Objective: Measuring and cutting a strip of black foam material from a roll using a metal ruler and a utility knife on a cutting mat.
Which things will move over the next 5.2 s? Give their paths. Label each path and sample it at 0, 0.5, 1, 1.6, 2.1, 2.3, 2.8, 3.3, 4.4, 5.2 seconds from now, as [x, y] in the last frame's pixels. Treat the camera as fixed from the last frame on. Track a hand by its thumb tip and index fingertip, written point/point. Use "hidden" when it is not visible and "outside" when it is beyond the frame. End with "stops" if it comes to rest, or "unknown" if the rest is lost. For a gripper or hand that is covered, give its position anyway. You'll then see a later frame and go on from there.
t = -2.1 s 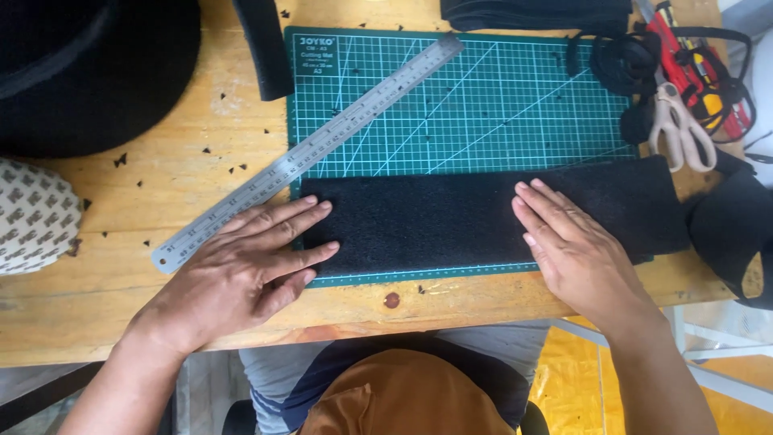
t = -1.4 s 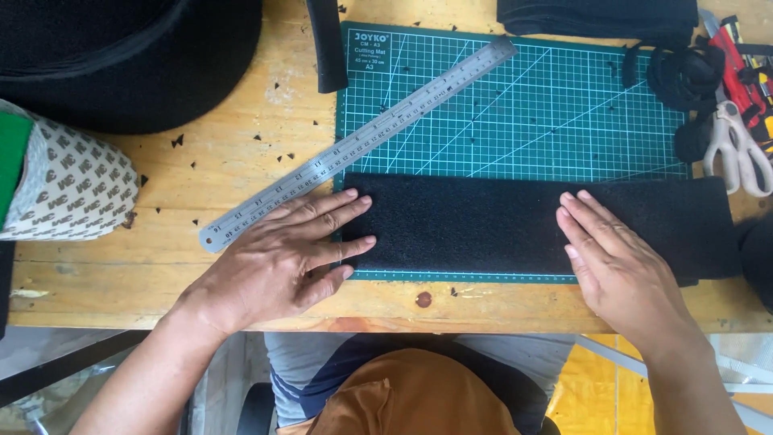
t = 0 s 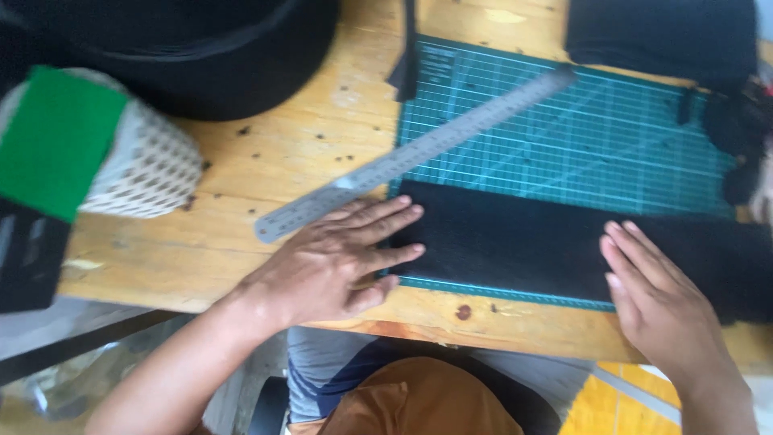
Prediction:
left hand: [396, 282]/[422, 250] [404, 281]/[431, 252] [368, 264]/[427, 251] [369, 264]/[421, 256] [368, 261]/[419, 253] [369, 261]/[420, 252] [370, 262]/[421, 253] [366, 264]/[424, 250] [382, 260]/[433, 251] [383, 264]/[434, 250]
right hand: [614, 276]/[604, 240] [611, 276]/[602, 240] [612, 277]/[604, 240] [612, 282]/[602, 241] [610, 281]/[602, 240] [611, 281]/[602, 240] [611, 283]/[601, 242] [612, 276]/[601, 241] [614, 275]/[603, 237] [626, 282]/[579, 255]

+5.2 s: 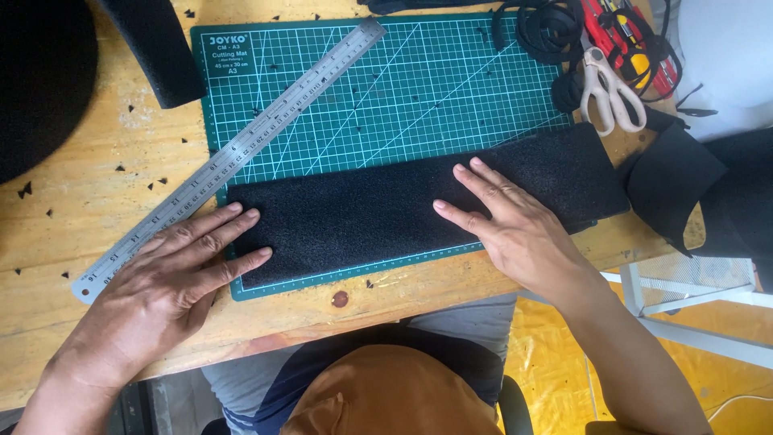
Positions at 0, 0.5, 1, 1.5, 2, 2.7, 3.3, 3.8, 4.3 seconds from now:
long metal ruler: [230, 158] [230, 158] [230, 158] [230, 158] [230, 158] [242, 154] [244, 156] [245, 118] [184, 110]
left hand: [231, 283]/[273, 253] [264, 252]/[292, 214] [458, 240]/[453, 215] [447, 239]/[451, 198] [445, 226]/[454, 191] [297, 119]/[275, 99] [299, 120]/[274, 110] [265, 84]/[269, 76] outside/[218, 19]
right hand: [490, 218]/[436, 207] [492, 219]/[436, 207] [480, 226]/[458, 217] [483, 229]/[446, 211] [483, 231]/[442, 208] [489, 232]/[439, 207] [483, 227]/[439, 208] stops

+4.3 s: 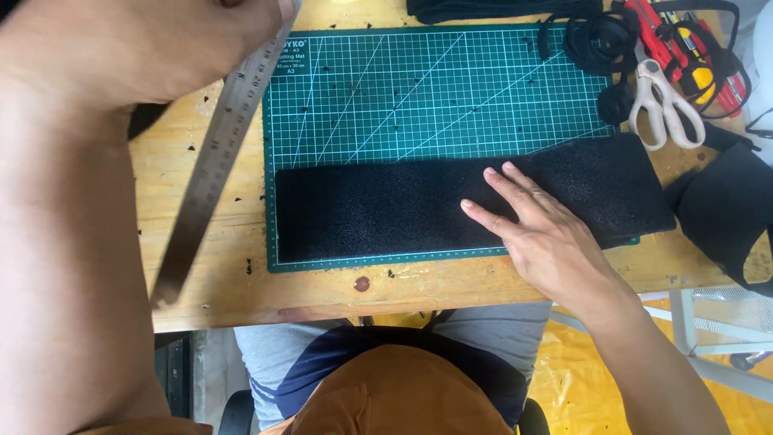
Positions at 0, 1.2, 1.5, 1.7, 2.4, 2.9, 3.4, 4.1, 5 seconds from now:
long metal ruler: [245, 91] [463, 184] [460, 191] [460, 193] [459, 196] [461, 199] [462, 201] [470, 207] [482, 206]
left hand: outside/[282, 20] [464, 139]/[455, 140] [463, 143]/[452, 146] [464, 145]/[452, 147] [464, 146]/[452, 148] [467, 150]/[450, 150] [459, 145]/[447, 136] [466, 202]/[468, 152] [477, 234]/[471, 161]
right hand: [511, 238]/[466, 207] [509, 232]/[473, 210] [509, 231]/[472, 209] [510, 230]/[471, 207] [507, 228]/[473, 195] [525, 235]/[462, 206] [528, 235]/[461, 209] [522, 235]/[468, 207] [515, 239]/[474, 205]

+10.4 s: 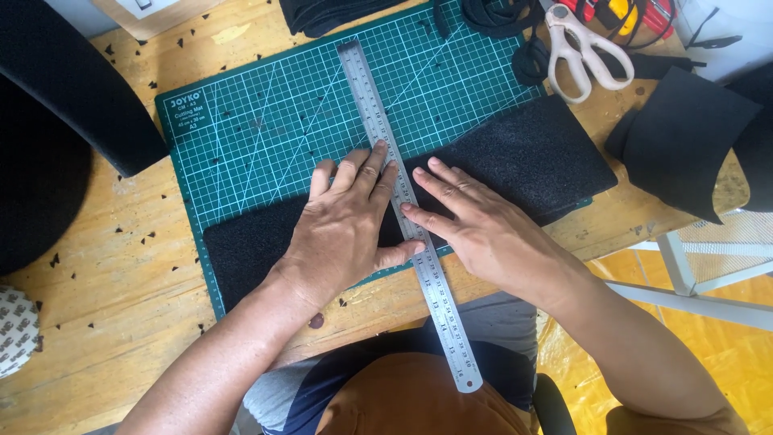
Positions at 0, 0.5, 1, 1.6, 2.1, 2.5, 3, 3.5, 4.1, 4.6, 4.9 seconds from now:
red utility knife: outside outside outside outside outside outside outside outside outside outside [511, 56]
right hand: [458, 230]/[403, 208] [457, 231]/[402, 210] [434, 238]/[402, 208] [422, 253]/[400, 207] [416, 233]/[404, 198] [445, 208]/[430, 169] outside outside outside outside [513, 111]/[538, 54]

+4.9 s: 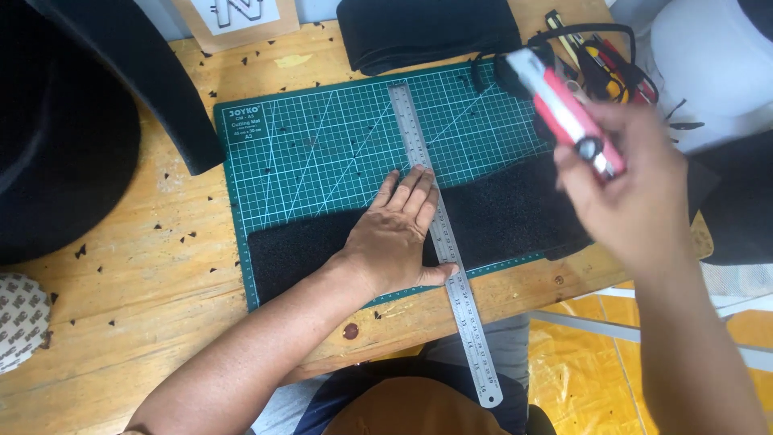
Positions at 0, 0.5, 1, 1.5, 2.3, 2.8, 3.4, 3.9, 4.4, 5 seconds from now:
red utility knife: [569, 117] [485, 222] [470, 222] [464, 221] [462, 223] [460, 223] [460, 230] [463, 245] [470, 267] [477, 295]
right hand: [559, 158]/[581, 118] [478, 265]/[489, 217] [465, 265]/[474, 217] [461, 263]/[471, 215] [456, 266]/[465, 216] [457, 269]/[466, 220] [455, 277]/[467, 226] [462, 293]/[470, 242] [469, 319]/[476, 266] [477, 349]/[486, 296]

